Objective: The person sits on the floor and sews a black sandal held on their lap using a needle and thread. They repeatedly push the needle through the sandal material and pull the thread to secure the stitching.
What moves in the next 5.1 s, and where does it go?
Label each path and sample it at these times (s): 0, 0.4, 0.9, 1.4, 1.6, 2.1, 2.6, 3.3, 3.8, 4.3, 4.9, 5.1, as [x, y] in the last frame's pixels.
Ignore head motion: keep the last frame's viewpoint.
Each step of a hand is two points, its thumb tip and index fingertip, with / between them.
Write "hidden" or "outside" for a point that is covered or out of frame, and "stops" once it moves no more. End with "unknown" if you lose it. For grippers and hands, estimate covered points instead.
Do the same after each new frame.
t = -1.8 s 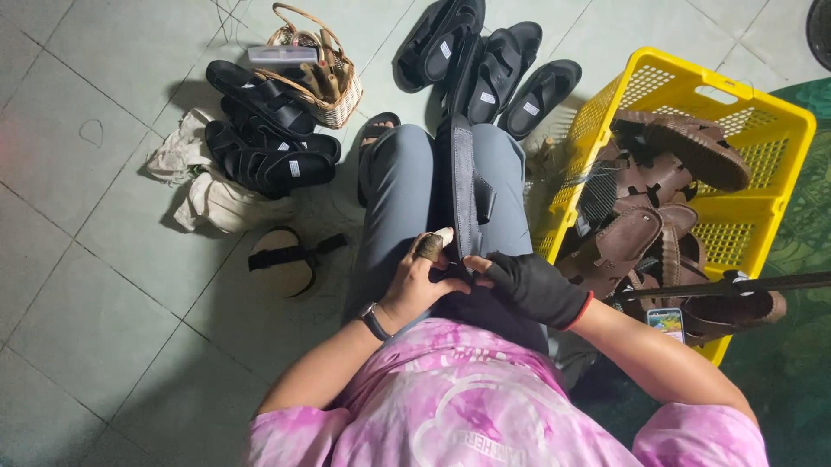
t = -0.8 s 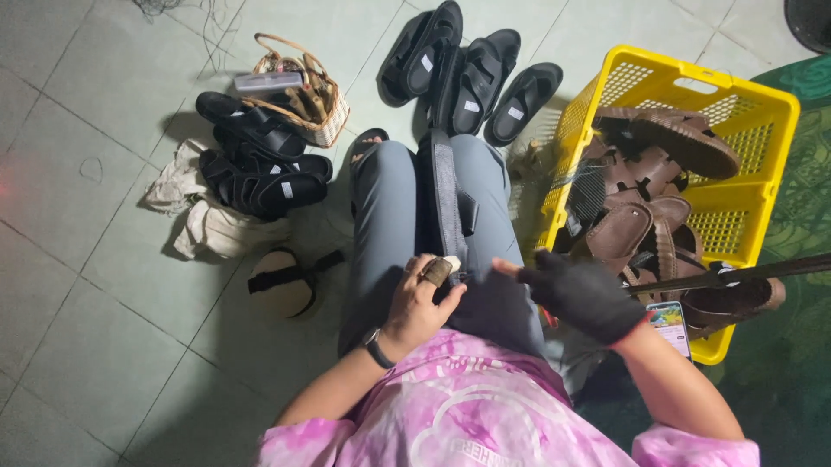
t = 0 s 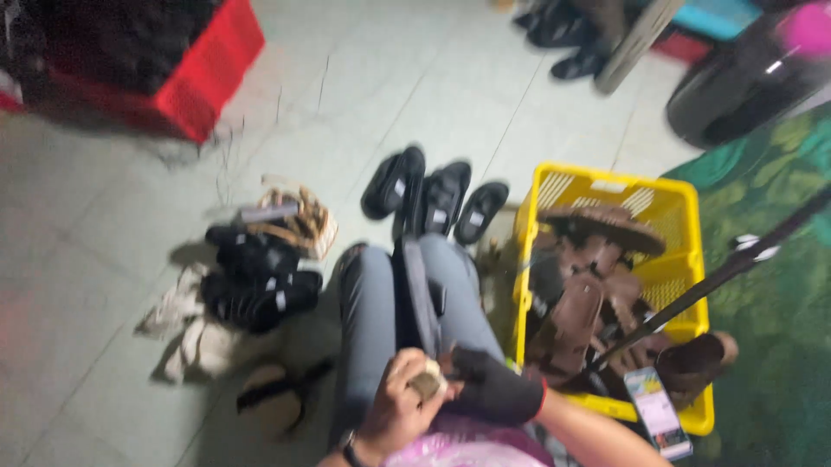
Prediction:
black sandal: [421, 301] [403, 328] [408, 325] [410, 311] [421, 296] [420, 268] [421, 263] [417, 260] [418, 262] [431, 257] [427, 260] [421, 260]
sewing needle (awl): [448, 375] [442, 358] [437, 342] [432, 373] [442, 348] [458, 330] [446, 306] [435, 316] [440, 319] [444, 317] [449, 317] [470, 314]
thin sewing thread: hidden hidden hidden hidden [420, 354] [429, 329] [410, 318] hidden hidden [421, 318] [430, 321] [449, 320]
left hand: [454, 390]/[442, 385] [433, 391]/[417, 347] [438, 410]/[414, 363] [429, 379]/[410, 377] [388, 341]/[401, 364] [414, 324]/[410, 341] [415, 335]/[390, 318] [440, 345]/[411, 295] [437, 339]/[414, 301] [428, 341]/[418, 323] [427, 329]/[420, 314] [450, 329]/[429, 308]
right hand: [448, 393]/[437, 376] [502, 217]/[492, 221] [452, 350]/[432, 329] [448, 361]/[435, 352] [457, 349]/[443, 338] [454, 340]/[446, 333] [458, 333]/[452, 309] [457, 327]/[430, 310] [462, 332]/[437, 312] [465, 333]/[462, 319] [472, 335]/[452, 314] [507, 334]/[471, 310]

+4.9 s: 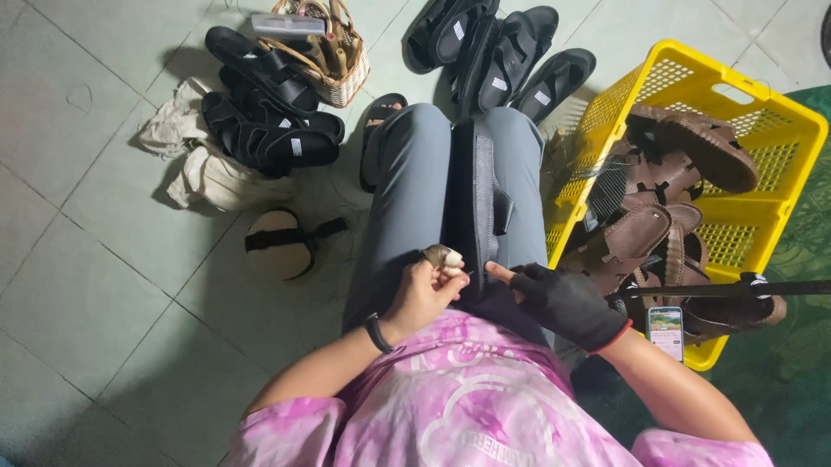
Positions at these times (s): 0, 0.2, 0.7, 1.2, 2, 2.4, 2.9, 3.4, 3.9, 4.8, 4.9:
black sandal: [480, 205] [473, 204] [478, 206] [475, 211] [468, 210] [473, 213] [466, 215] [467, 217] [465, 220] [474, 218] [474, 219]
sewing needle (awl): [493, 272] [510, 272] [488, 291] [549, 224] [499, 264] [588, 213] [480, 262] [478, 288] stops
thin sewing thread: [469, 272] [490, 275] [480, 287] [507, 262] [478, 269] [513, 253] hidden hidden hidden [465, 289] [473, 288]
left hand: [463, 280]/[458, 263] [492, 286]/[473, 259] [467, 299]/[461, 306] [467, 285]/[443, 257] [465, 283]/[444, 261] [421, 241]/[409, 241] [478, 304]/[461, 223] [477, 306]/[455, 226] [476, 308]/[454, 230] [464, 309]/[458, 308] [453, 295]/[468, 291]
right hand: [516, 296]/[497, 270] [548, 300]/[513, 269] [511, 305]/[504, 294] [564, 241]/[567, 244] [485, 281]/[481, 273] [573, 235]/[583, 210] [483, 280]/[475, 262] [497, 312]/[481, 277] [499, 308]/[480, 274] [485, 303]/[490, 286] [485, 305]/[488, 281]

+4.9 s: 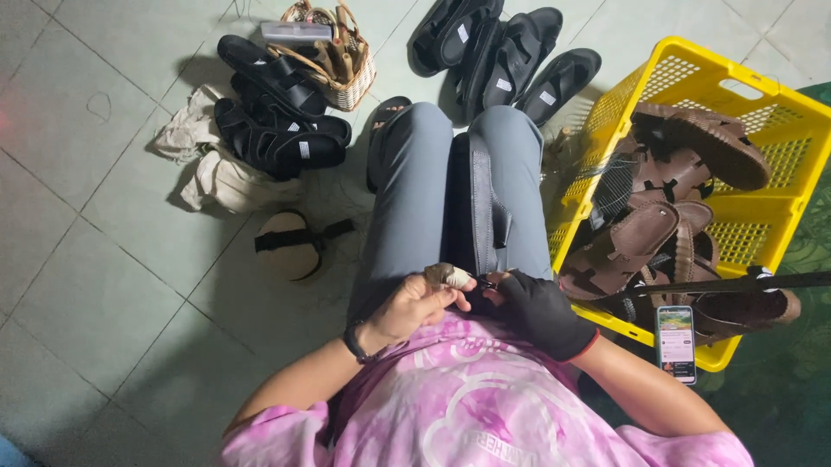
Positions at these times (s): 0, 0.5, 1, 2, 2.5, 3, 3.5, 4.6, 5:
sewing needle (awl): [484, 284] [487, 277] [476, 266] [492, 280] [500, 287] [493, 270] [481, 261] [475, 265] [469, 268]
thin sewing thread: [474, 283] [463, 273] [465, 263] [469, 265] [472, 266] [449, 249] hidden [459, 260] [452, 263]
left hand: [454, 290]/[469, 286] [460, 289]/[452, 259] [470, 271]/[457, 256] [468, 291]/[430, 274] [447, 225]/[462, 242] [412, 169]/[427, 192] [475, 295]/[450, 221] [466, 289]/[442, 281] [449, 280]/[444, 253]
right hand: [488, 300]/[490, 276] [496, 300]/[495, 280] [502, 299]/[485, 266] [653, 159]/[696, 165] [498, 299]/[492, 294] [498, 291]/[496, 274] [499, 280]/[489, 266] [483, 290]/[489, 268] [476, 296]/[473, 262]

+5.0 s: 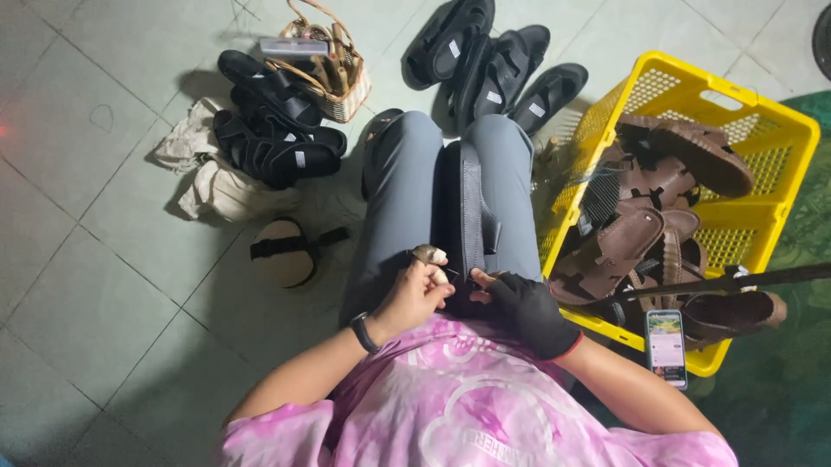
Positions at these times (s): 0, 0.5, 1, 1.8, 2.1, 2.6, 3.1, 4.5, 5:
sewing needle (awl): [470, 276] [509, 289] [513, 274] [519, 251] [492, 299] [490, 277] [485, 274] [483, 285] [487, 278]
thin sewing thread: [453, 272] [497, 284] [482, 280] [458, 275] [466, 274] [452, 250] hidden [472, 281] [466, 281]
left hand: [450, 289]/[445, 262] [486, 292]/[464, 296] [476, 321]/[458, 313] [438, 249]/[434, 283] [428, 238]/[456, 242] [427, 175]/[443, 194] [476, 301]/[454, 235] [446, 280]/[460, 274] [461, 288]/[458, 261]
right hand: [476, 305]/[473, 271] [532, 323]/[521, 304] [662, 218]/[668, 216] [517, 291]/[510, 239] [493, 313]/[485, 288] [488, 293]/[482, 286] [502, 295]/[483, 268] [486, 301]/[493, 282] [503, 296]/[493, 265]

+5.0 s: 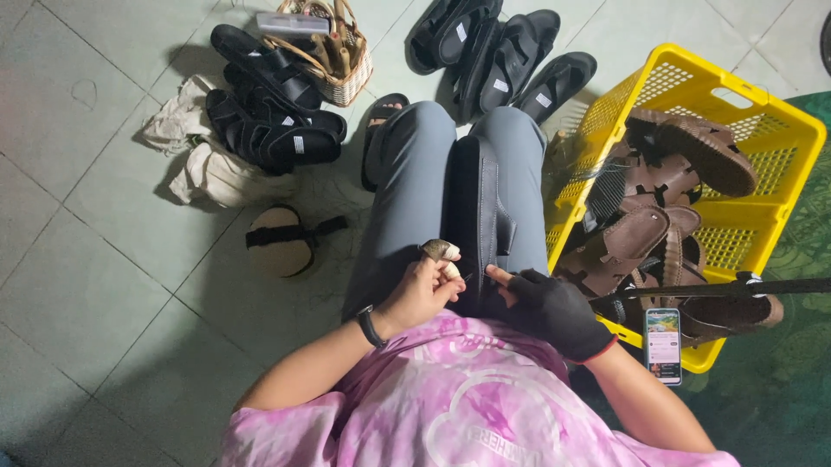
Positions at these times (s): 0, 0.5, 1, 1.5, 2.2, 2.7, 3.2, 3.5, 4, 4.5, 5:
sewing needle (awl): [488, 275] [512, 285] [497, 280] [480, 275] [494, 273] [485, 271] [485, 270] [484, 277] [478, 274] [471, 271] [482, 269]
thin sewing thread: [466, 278] [499, 281] hidden hidden [455, 239] hidden hidden hidden [433, 261] [462, 272] [460, 273]
left hand: [461, 285]/[458, 257] [491, 286]/[466, 294] [468, 295]/[451, 301] [457, 291]/[434, 286] [443, 149]/[465, 179] [476, 301]/[459, 233] [473, 302]/[455, 233] [472, 304]/[463, 236] [400, 225]/[382, 227] [438, 272]/[444, 277] [447, 277]/[445, 242]
right hand: [504, 294]/[494, 263] [538, 325]/[530, 304] [651, 232]/[609, 246] [490, 300]/[484, 254] [479, 289]/[475, 281] [503, 290]/[485, 263] [507, 291]/[488, 269] [498, 306]/[479, 270] [488, 298]/[495, 275] [461, 321]/[476, 256] [495, 298]/[488, 268]

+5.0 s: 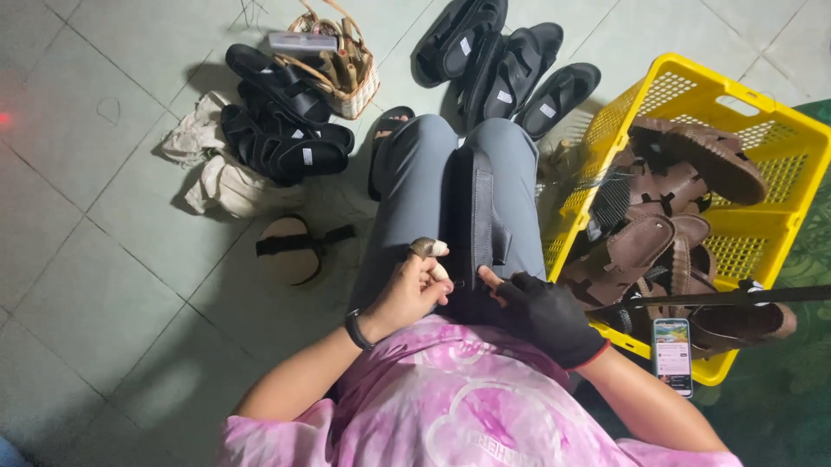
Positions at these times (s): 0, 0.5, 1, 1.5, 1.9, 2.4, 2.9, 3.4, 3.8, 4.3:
sewing needle (awl): [480, 279] [468, 276] [513, 276] [501, 294] [496, 296] [491, 299] [498, 279] [479, 272] [476, 274] [473, 282]
thin sewing thread: [460, 283] [453, 274] [498, 276] [485, 291] [478, 284] [469, 275] [446, 255] hidden hidden hidden
left hand: [447, 287]/[445, 252] [449, 276]/[443, 259] [486, 290]/[471, 280] [477, 305]/[463, 307] [474, 299]/[452, 272] [439, 232]/[466, 243] [413, 185]/[417, 210] [473, 304]/[453, 228] [469, 308]/[452, 234] [472, 318]/[458, 237]
right hand: [494, 308]/[486, 278] [477, 306]/[475, 280] [547, 301]/[536, 282] [512, 310]/[507, 298] [610, 235]/[617, 234] [502, 311]/[494, 305] [498, 307]/[504, 278] [498, 291]/[478, 268] [501, 299]/[480, 272] [476, 306]/[474, 267]

